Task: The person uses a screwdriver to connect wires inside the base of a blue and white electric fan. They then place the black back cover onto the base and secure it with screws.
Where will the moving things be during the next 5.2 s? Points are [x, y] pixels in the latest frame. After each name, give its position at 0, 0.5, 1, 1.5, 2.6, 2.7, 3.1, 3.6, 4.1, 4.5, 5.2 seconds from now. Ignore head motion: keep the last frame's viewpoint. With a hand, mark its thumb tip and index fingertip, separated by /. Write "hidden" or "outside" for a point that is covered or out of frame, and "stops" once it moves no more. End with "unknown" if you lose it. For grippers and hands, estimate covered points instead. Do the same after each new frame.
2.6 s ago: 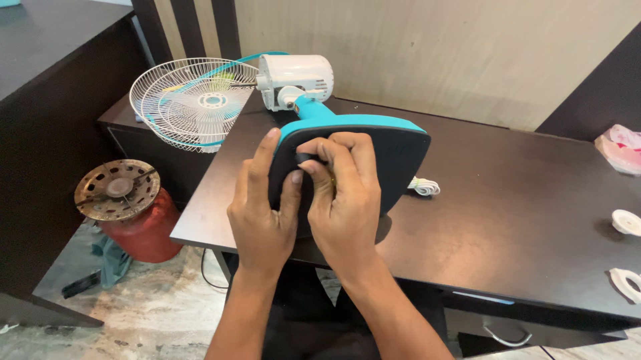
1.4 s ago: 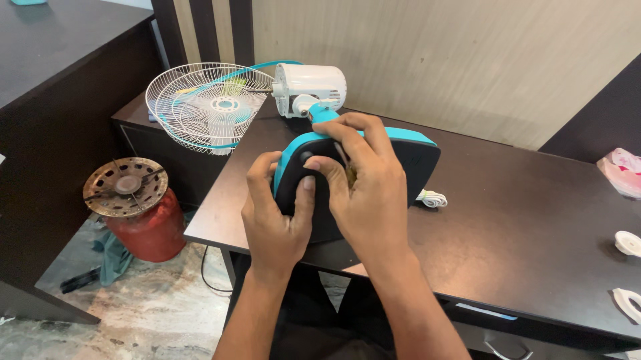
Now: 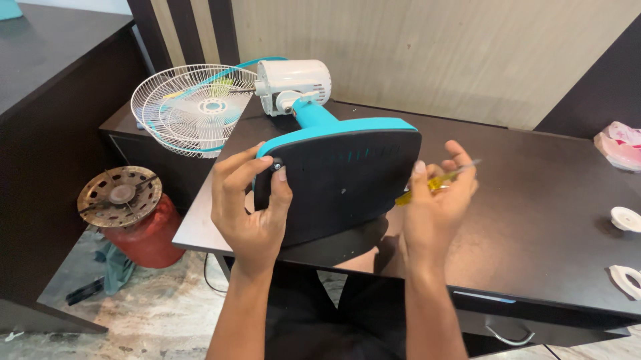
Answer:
blue and white table fan with black base cover: [329, 145] [323, 146] [319, 148] stops
yellow-handled screwdriver: [433, 185] [320, 221] [314, 213] [306, 194] [311, 208] [312, 207] [304, 205] [307, 206] [304, 204] [302, 207] [309, 207]
small silver screw: [277, 167] [274, 170] [270, 171] [267, 170] [264, 171] [265, 171] [260, 170] [263, 171] stops
left hand: [285, 169]/[266, 160] [280, 172]/[255, 159] [281, 175]/[263, 162] [281, 173]/[264, 160] [281, 174]/[261, 161] [281, 173]/[261, 160] [281, 172]/[260, 160] [279, 174]/[252, 156] [279, 172]/[254, 154] [284, 173]/[262, 162] [291, 176]/[263, 162]
right hand: [420, 158]/[449, 139] [302, 225]/[305, 188] [301, 214]/[302, 193] [299, 204]/[305, 185] [297, 208]/[307, 195] [298, 208]/[308, 198] [288, 205]/[302, 176] [293, 210]/[310, 200] [291, 207]/[301, 193] [287, 208]/[295, 192] [288, 195]/[293, 184]

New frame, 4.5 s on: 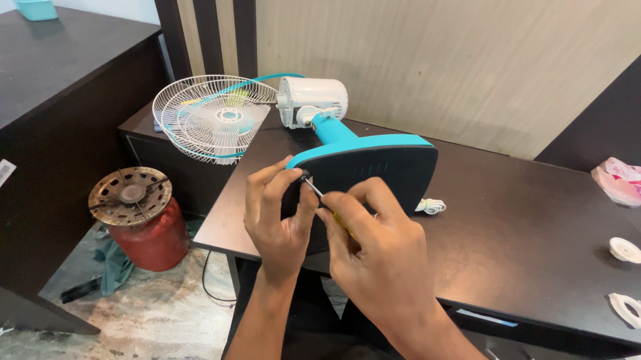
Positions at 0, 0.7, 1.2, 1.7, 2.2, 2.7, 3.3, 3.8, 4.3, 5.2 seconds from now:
small silver screw: [303, 177] [304, 178] [305, 178] [307, 179] [307, 177] [308, 180] [309, 182] [309, 182] [308, 182] [313, 186]
right hand: [322, 214]/[330, 200] [322, 202]/[328, 192] [323, 198]/[328, 196] [325, 209]/[336, 194] [328, 217]/[343, 199] [331, 216]/[357, 202] [320, 230]/[349, 212] [334, 214]/[347, 203] [324, 219]/[343, 219] [347, 202]/[356, 208]

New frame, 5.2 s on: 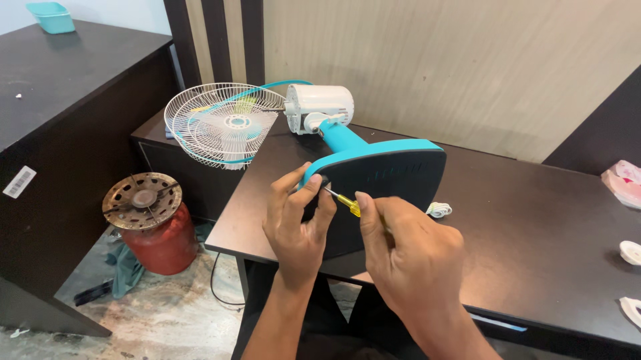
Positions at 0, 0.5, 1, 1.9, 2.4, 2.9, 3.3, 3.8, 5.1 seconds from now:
yellow-handled screwdriver: [357, 209] [359, 213] [361, 212] [359, 213] [358, 221] [359, 218] [359, 222] [359, 215] [362, 202]
right hand: [358, 203]/[367, 210] [357, 222]/[361, 199] [360, 222]/[364, 200] [360, 222]/[359, 199] [344, 222]/[357, 210] [346, 216]/[358, 203] [356, 236]/[373, 216] [350, 217]/[363, 207] [359, 210]/[371, 198]

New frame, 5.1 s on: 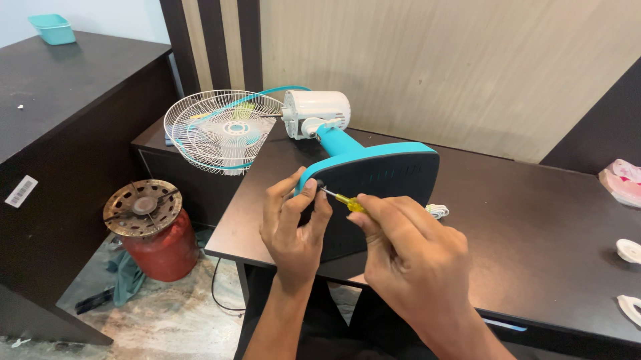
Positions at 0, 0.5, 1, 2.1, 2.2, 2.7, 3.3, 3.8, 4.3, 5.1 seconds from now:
blue and white table fan with black base cover: [350, 168] [351, 167] [352, 169] [407, 164] [407, 164] [407, 164] [389, 173] [372, 174] [362, 176] [348, 168]
yellow-handled screwdriver: [357, 206] [355, 217] [355, 218] [588, 309] [616, 316] outside outside [625, 258] [543, 241] outside
round black rubber foot: [319, 185] [316, 185] [319, 185] hidden hidden [340, 177] stops
round black rubber foot: hidden hidden hidden outside outside outside outside [591, 230] [533, 219] outside
left hand: [326, 190]/[315, 182] [324, 191]/[312, 184] [325, 190]/[314, 183] [398, 189]/[376, 185] [433, 188]/[420, 181] [420, 182]/[416, 126] [437, 174]/[438, 153] [433, 172]/[436, 153] [438, 178]/[437, 154] [536, 273]/[549, 265]
right hand: [354, 214]/[365, 202] [349, 232]/[355, 196] [346, 227]/[360, 213] [566, 308]/[565, 304] [592, 303]/[601, 303] outside outside [580, 239]/[579, 231] [503, 230]/[496, 223] [602, 268]/[608, 265]

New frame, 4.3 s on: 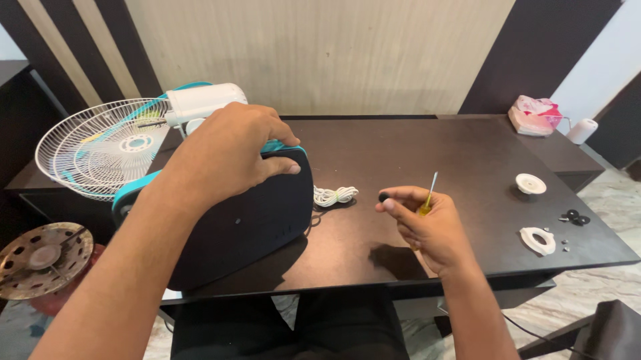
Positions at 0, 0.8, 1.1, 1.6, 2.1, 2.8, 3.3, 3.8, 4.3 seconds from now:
yellow-handled screwdriver: [426, 205] [532, 226] [605, 221] [603, 212] [405, 177] [376, 193] [371, 195] [364, 192] [378, 188]
round black rubber foot: [384, 198] [432, 239] [415, 235] [416, 197] [346, 164] [287, 175] [298, 176] [303, 182] [326, 175]
small silver screw: [563, 219] [563, 219] [563, 219] [584, 213] [504, 203] [308, 179] [310, 171] [310, 174] [328, 173]
left hand: [294, 173]/[291, 145] [406, 248]/[414, 238] [392, 246]/[391, 235] [408, 201]/[400, 194] [340, 168]/[331, 156] [294, 179]/[294, 169] [304, 177]/[301, 170] [301, 182]/[300, 171] [296, 173]/[281, 168]
right hand: [389, 203]/[384, 197] [484, 215]/[489, 210] [586, 220]/[582, 213] [587, 206]/[585, 206] [357, 159]/[359, 146] [318, 184]/[322, 176] [312, 184]/[317, 181] [307, 187]/[312, 169] [328, 173]/[329, 163]

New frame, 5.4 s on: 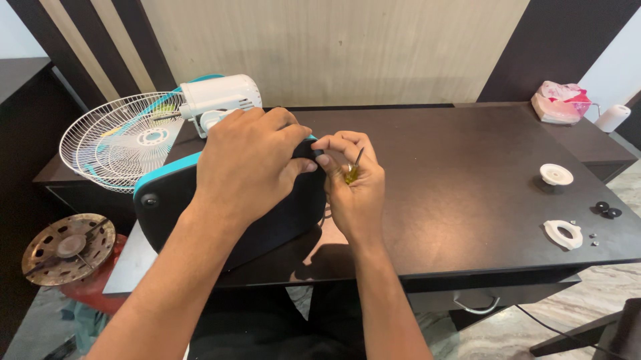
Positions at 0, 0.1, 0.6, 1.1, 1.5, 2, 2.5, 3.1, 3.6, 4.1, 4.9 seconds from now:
yellow-handled screwdriver: [353, 172] [350, 170] [349, 171] [351, 165] [354, 160] [358, 184] [352, 181] [350, 180] [349, 175] [353, 180] [344, 183]
left hand: [312, 168]/[303, 137] [311, 168]/[303, 127] [306, 165]/[297, 114] [308, 166]/[298, 127] [302, 161]/[306, 143] [300, 154]/[306, 143] stops
right hand: [320, 155]/[315, 150] [318, 154]/[314, 150] [318, 154]/[320, 148] [313, 149]/[318, 144] [316, 148]/[323, 133] [343, 198]/[351, 154] [337, 178]/[339, 161] [336, 177]/[334, 160] [331, 174]/[346, 166] [333, 170]/[342, 166] [322, 175]/[344, 172]

